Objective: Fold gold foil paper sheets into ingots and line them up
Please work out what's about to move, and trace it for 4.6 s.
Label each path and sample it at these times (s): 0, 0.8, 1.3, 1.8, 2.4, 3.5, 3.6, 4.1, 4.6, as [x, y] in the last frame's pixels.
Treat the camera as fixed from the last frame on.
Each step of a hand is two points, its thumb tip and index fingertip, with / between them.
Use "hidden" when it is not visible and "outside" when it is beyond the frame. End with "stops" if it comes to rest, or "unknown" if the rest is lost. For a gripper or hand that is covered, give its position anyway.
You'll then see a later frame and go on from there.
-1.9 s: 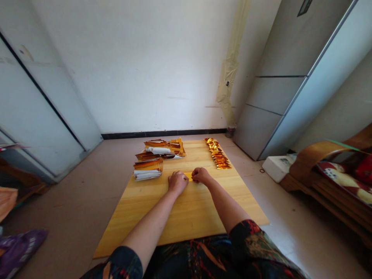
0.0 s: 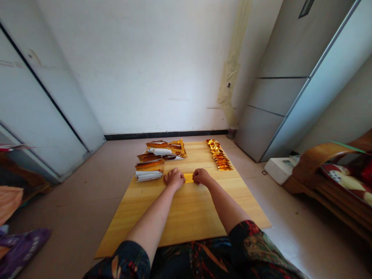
gold foil paper sheet: [189, 178] [191, 177] [191, 179] [192, 179] [192, 180] [193, 183] [192, 183] [193, 185] [194, 186]
left hand: [183, 181]/[183, 180] [185, 183]/[184, 178] [185, 182]/[184, 179] [185, 177]/[184, 180] [185, 178]/[184, 180] [186, 187]/[186, 181] [185, 188]/[186, 182] [182, 187]/[187, 188] [190, 189]/[189, 190]
right hand: [194, 181]/[193, 179] [197, 179]/[198, 176] [200, 176]/[197, 175] [200, 179]/[197, 177] [197, 183]/[195, 184] [202, 184]/[196, 173] [202, 184]/[196, 179] [201, 193]/[198, 192] [195, 197]/[199, 195]

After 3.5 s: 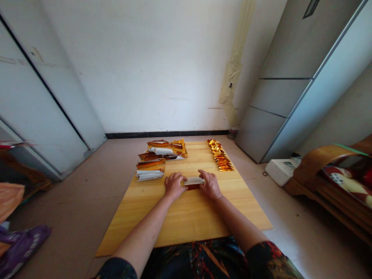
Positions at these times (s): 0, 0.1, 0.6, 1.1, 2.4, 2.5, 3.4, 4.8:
gold foil paper sheet: [194, 183] [193, 183] [193, 185] [194, 186] [196, 188] [196, 189] [193, 191] [196, 190]
left hand: [186, 187]/[186, 181] [186, 188]/[186, 182] [182, 187]/[188, 188] [191, 189]/[190, 190] [189, 192]/[195, 191] [189, 192]/[195, 191] [188, 192]/[192, 189] [187, 194]/[191, 191]
right hand: [203, 184]/[197, 173] [203, 184]/[197, 179] [201, 193]/[199, 192] [196, 197]/[200, 195] [201, 182]/[196, 179] [200, 184]/[195, 181] [194, 188]/[192, 186] [203, 186]/[203, 183]

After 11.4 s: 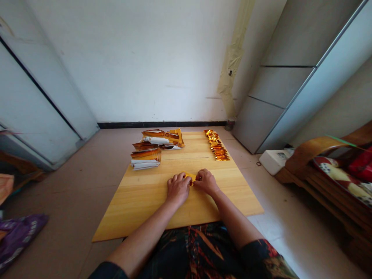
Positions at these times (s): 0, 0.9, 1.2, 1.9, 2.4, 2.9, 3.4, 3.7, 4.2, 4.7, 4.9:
left hand: [188, 184]/[191, 183] [186, 181]/[188, 183] [183, 187]/[188, 185] [180, 190]/[187, 186] [180, 189]/[188, 183] [179, 190]/[187, 185] [178, 190]/[187, 185] [177, 190]/[187, 185] [176, 190]/[185, 185] [186, 192]/[187, 188] [187, 186]/[186, 188]
right hand: [196, 181]/[197, 181] [196, 186]/[191, 186] [192, 188]/[188, 189] [193, 188]/[190, 186] [193, 187]/[190, 186] [192, 187]/[191, 186] [192, 186]/[191, 186] [192, 184]/[187, 181] [190, 187]/[186, 183] stops

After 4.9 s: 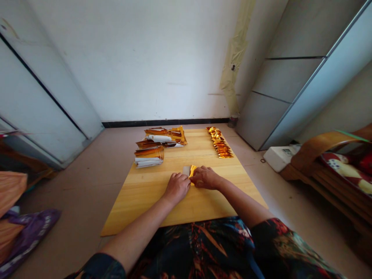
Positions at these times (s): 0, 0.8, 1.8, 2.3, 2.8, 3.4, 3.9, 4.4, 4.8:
left hand: [190, 184]/[190, 185] [186, 187]/[189, 187] [188, 183]/[188, 184] [186, 184]/[188, 185] [183, 187]/[187, 187] [182, 188]/[185, 188] [183, 189]/[189, 185] [181, 191]/[190, 183] [181, 191]/[189, 182]
right hand: [196, 185]/[191, 183] [196, 185]/[192, 184] [191, 182]/[190, 181] [190, 182]/[190, 181] [189, 179]/[192, 181] stops

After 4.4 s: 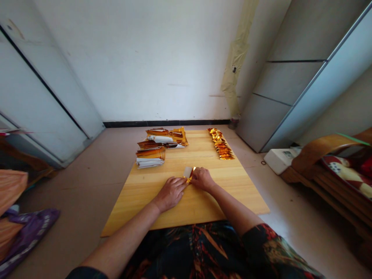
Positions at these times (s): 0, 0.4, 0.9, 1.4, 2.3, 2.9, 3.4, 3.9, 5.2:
left hand: [182, 192]/[191, 184] [181, 192]/[190, 183] [184, 194]/[191, 186] [185, 192]/[190, 186] [187, 182]/[187, 184] [182, 179]/[185, 182] [181, 175]/[181, 178] [184, 179]/[183, 179] [183, 181]/[186, 180]

